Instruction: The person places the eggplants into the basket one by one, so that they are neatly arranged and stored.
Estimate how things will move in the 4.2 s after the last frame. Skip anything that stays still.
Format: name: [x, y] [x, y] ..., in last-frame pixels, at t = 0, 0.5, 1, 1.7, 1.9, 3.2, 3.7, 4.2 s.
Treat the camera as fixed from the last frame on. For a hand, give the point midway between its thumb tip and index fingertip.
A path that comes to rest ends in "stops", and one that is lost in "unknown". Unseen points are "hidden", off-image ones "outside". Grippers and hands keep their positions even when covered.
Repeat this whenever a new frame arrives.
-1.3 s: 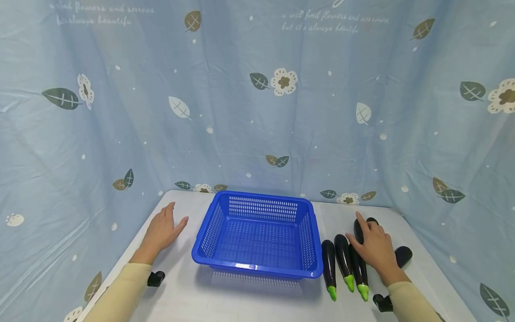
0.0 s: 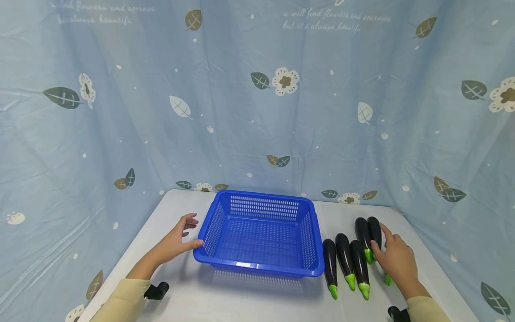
left hand: [196, 230] [200, 239] stops
right hand: [380, 237] [391, 240] [400, 246] [404, 252] stops

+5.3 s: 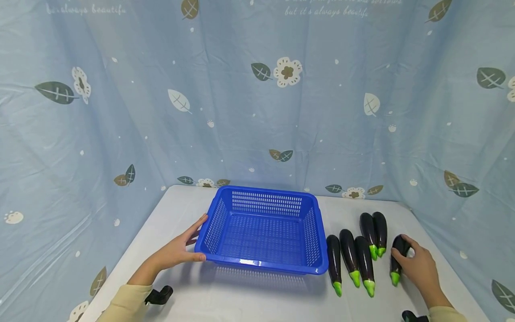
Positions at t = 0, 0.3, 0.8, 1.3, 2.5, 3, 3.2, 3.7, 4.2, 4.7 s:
dark purple eggplant with green stem: [398, 258] [395, 256] [392, 254] [385, 251] [364, 242] [355, 236] [353, 234] [347, 231] [341, 228] [336, 224]
right hand: [403, 245] [399, 243] [394, 240] [387, 238] [364, 228] [355, 224] [353, 223] [345, 220] [338, 216] [333, 212]

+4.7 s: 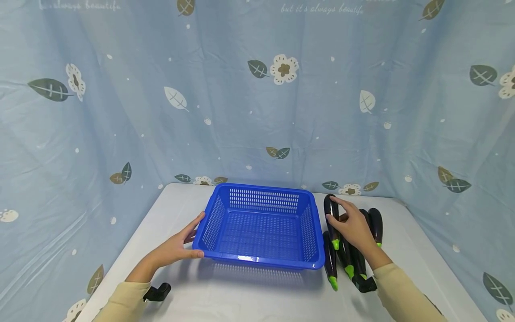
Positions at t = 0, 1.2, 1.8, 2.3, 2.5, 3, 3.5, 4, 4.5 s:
dark purple eggplant with green stem: [332, 220] [317, 212] [309, 210] [302, 208] [299, 206] [289, 206] [278, 208] [268, 209] [259, 210]
right hand: [329, 209] [312, 200] [303, 198] [296, 195] [293, 193] [283, 194] [271, 197] [260, 198] [250, 199]

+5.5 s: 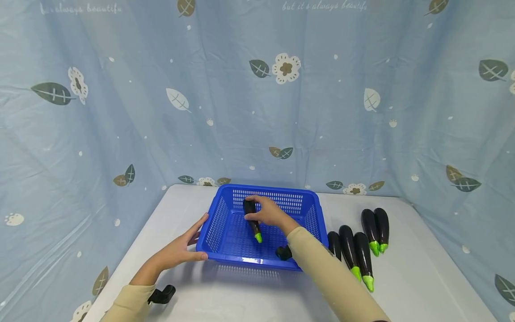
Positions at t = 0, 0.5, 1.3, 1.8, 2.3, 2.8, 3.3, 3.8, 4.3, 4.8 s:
dark purple eggplant with green stem: [253, 220] [249, 223] [241, 226] stops
right hand: [242, 210] [239, 214] [231, 217] [231, 220] [231, 221] [235, 220] [238, 219] [243, 218] [248, 215] [255, 213]

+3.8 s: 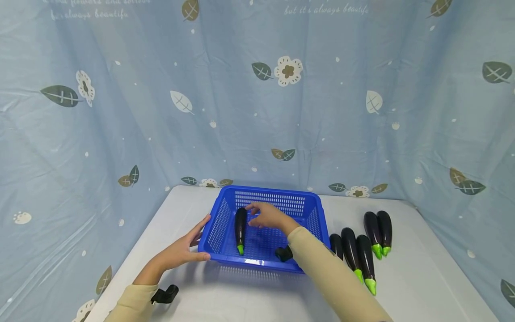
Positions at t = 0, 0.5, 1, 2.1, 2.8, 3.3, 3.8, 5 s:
right hand: [245, 220] [250, 216] [257, 214] [271, 211] [282, 209] [291, 207] [300, 208] [325, 212]

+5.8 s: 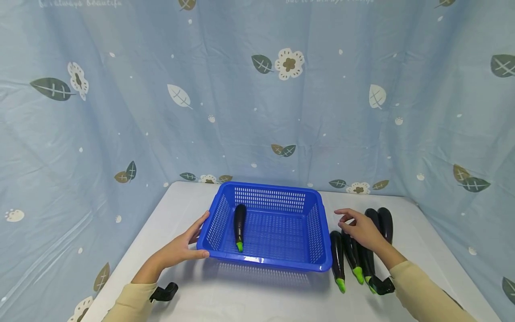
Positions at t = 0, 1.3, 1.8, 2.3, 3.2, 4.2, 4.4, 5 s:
dark purple eggplant with green stem: [368, 261] [368, 261] [368, 261] [371, 264] [371, 265] [369, 259] [365, 257] [355, 250]
right hand: [337, 220] [363, 237] [367, 244] [366, 247] [361, 250] [364, 243] [361, 241] [355, 235]

